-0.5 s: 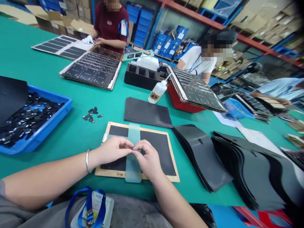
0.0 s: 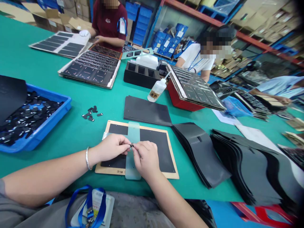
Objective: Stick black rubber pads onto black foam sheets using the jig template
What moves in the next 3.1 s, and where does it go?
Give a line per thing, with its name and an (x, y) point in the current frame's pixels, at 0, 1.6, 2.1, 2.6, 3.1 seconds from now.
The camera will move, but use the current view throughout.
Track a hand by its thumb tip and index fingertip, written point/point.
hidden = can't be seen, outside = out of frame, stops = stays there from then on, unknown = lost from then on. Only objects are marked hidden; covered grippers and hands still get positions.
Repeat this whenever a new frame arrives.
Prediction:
left hand: (130, 146)/(132, 148) (130, 143)/(133, 145) (131, 144)/(134, 146) (132, 146)/(133, 147) (128, 154)/(132, 144)

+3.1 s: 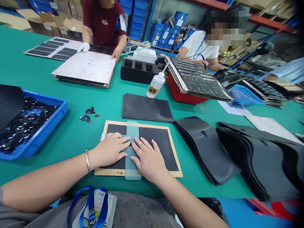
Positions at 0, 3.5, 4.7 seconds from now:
small black rubber pad: (131, 144) (207, 133) (207, 133)
small black rubber pad: hidden (95, 112) (131, 145)
left hand: (127, 154)/(131, 144) (99, 116)/(99, 116) (129, 146)/(130, 149)

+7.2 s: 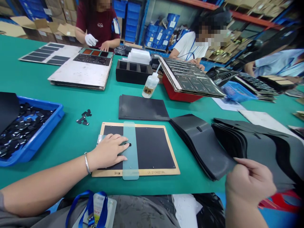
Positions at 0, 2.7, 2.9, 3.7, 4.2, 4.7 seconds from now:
black foam sheet: (139, 147) (207, 142) (204, 142) (201, 139) stops
small black rubber pad: (129, 144) (202, 127) (202, 127) (196, 126) stops
left hand: (127, 157)/(130, 147) (116, 146)/(120, 140) stops

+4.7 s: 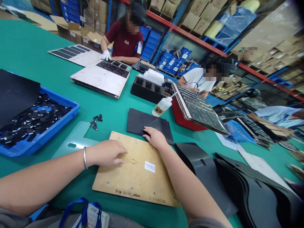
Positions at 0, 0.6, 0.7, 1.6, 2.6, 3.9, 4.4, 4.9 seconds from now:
bunch of black foam sheets: (149, 125) (149, 124) (149, 125) (149, 125) (138, 163) (153, 180) (150, 165) (144, 168)
left hand: (123, 162)/(127, 156) (123, 162)/(127, 156) (123, 162)/(127, 156) (123, 162)/(127, 156) (127, 134)/(133, 143) (129, 159)/(132, 156) (130, 152)/(132, 139) (119, 154)/(121, 131)
right hand: (144, 135)/(143, 130) (144, 135)/(143, 130) (144, 134)/(143, 130) (145, 133)/(142, 131) (139, 180)/(130, 171) (184, 185)/(180, 177) (177, 175)/(173, 166) (166, 173)/(164, 166)

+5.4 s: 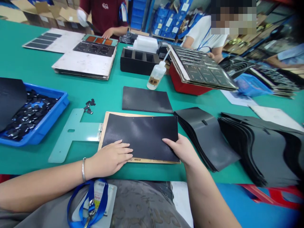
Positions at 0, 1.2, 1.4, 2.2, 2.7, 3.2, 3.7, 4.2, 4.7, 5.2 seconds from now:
right hand: (163, 138)/(164, 132) (163, 137)/(165, 135) (163, 138)/(165, 135) (163, 138)/(166, 134) (162, 136)/(164, 129) (164, 134)/(165, 130) (163, 134)/(167, 130) (131, 151)/(129, 139) (107, 143)/(108, 145) (108, 141)/(108, 143)

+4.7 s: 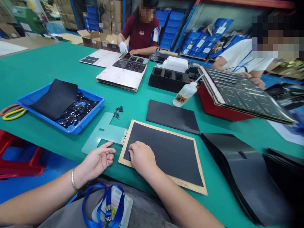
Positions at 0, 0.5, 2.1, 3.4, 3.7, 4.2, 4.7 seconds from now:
small black rubber pad: hidden hidden hidden (122, 109) (120, 109) (152, 135) (155, 142)
left hand: (110, 149)/(113, 141) (108, 148)/(111, 141) (152, 154)/(155, 144) (123, 112)/(125, 108) (123, 112)/(123, 110) (154, 136)/(150, 132) (157, 144)/(158, 142)
right hand: (130, 149)/(130, 151) (132, 147)/(130, 150) (223, 165)/(210, 156) (156, 151)/(152, 141) (156, 151)/(152, 141) (164, 148)/(160, 135) (158, 146)/(156, 145)

